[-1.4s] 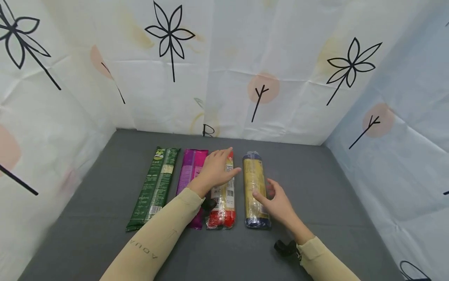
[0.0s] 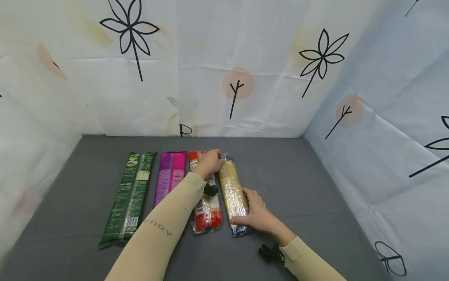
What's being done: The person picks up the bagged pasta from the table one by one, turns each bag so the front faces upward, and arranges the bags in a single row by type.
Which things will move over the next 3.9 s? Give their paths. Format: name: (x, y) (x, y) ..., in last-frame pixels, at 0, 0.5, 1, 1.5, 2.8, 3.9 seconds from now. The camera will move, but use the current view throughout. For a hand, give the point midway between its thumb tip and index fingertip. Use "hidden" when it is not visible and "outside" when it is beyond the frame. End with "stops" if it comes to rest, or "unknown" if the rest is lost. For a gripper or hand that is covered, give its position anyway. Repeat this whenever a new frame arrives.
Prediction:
blue and clear spaghetti bag: (233, 193) (233, 187) (233, 184) (236, 178) (226, 174) (227, 181)
left hand: (223, 159) (222, 150) (220, 150) (220, 150) (212, 158) (218, 162)
right hand: (235, 204) (236, 197) (235, 191) (239, 185) (231, 190) (235, 189)

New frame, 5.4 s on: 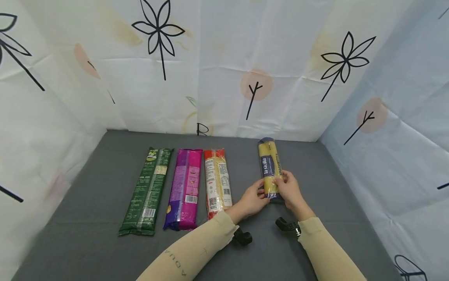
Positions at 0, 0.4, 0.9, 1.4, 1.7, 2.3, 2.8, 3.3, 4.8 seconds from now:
red pasta bag: (218, 186) (218, 186) (218, 186) (218, 186) (218, 186) (218, 187) (217, 188) (218, 189) (222, 177)
left hand: (268, 189) (265, 190) (249, 177) (224, 165) (214, 158) (214, 152) (214, 155) (211, 155) (214, 142)
right hand: (278, 174) (278, 176) (269, 168) (251, 171) (243, 175) (227, 190) (223, 194) (223, 195) (224, 182)

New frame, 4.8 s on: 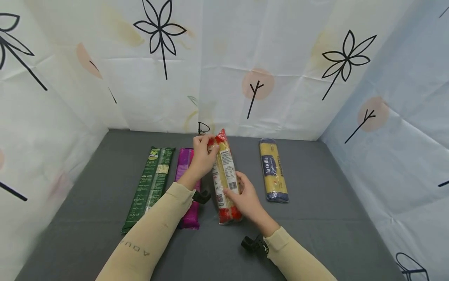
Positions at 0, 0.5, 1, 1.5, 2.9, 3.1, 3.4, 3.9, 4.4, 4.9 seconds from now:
red pasta bag: (225, 176) (230, 170) (230, 167) (229, 169) (223, 176) (222, 178) (224, 177) (232, 169) (242, 165) (248, 165)
left hand: (216, 141) (214, 143) (212, 144) (211, 147) (206, 143) (206, 144) (209, 147) (220, 158) (236, 175) (241, 183)
right hand: (226, 181) (231, 175) (236, 174) (231, 178) (230, 187) (229, 188) (231, 186) (237, 179) (247, 173) (251, 172)

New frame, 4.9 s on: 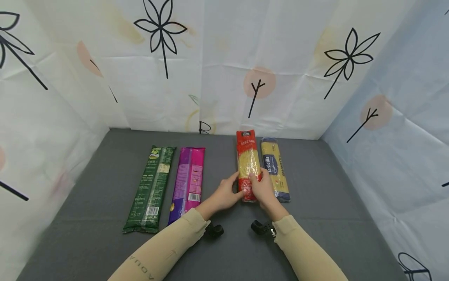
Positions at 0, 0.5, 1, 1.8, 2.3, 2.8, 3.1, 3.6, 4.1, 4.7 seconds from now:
left hand: (242, 182) (242, 186) (242, 186) (240, 185) (216, 167) (199, 158) (192, 151) (192, 151) (193, 153) (187, 149)
right hand: (252, 171) (253, 173) (253, 174) (252, 173) (237, 169) (205, 184) (196, 192) (193, 197) stops

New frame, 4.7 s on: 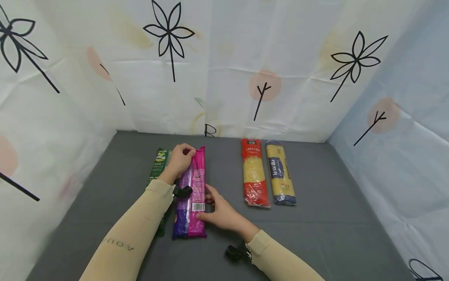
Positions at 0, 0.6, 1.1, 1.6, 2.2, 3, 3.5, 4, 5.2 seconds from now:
purple and pink pasta bag: (192, 190) (197, 188) (198, 188) (204, 184) (212, 175) (212, 172) (210, 172) (210, 172) (213, 177)
left hand: (193, 151) (194, 148) (195, 150) (198, 149) (198, 143) (196, 141) (191, 141) (188, 140) (202, 151)
right hand: (199, 199) (199, 197) (200, 197) (207, 191) (215, 181) (212, 185) (208, 188) (209, 188) (221, 183)

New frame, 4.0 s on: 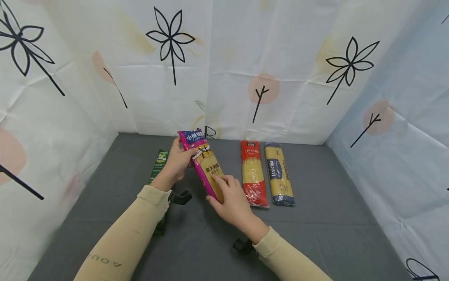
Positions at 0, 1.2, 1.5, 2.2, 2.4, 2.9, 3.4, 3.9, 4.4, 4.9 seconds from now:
purple and pink pasta bag: (210, 172) (213, 177) (218, 171) stops
left hand: (188, 141) (202, 152) (209, 161) (210, 170) (211, 173) (210, 178) stops
right hand: (208, 188) (221, 183) (225, 178) (226, 175) (226, 175) (226, 179) stops

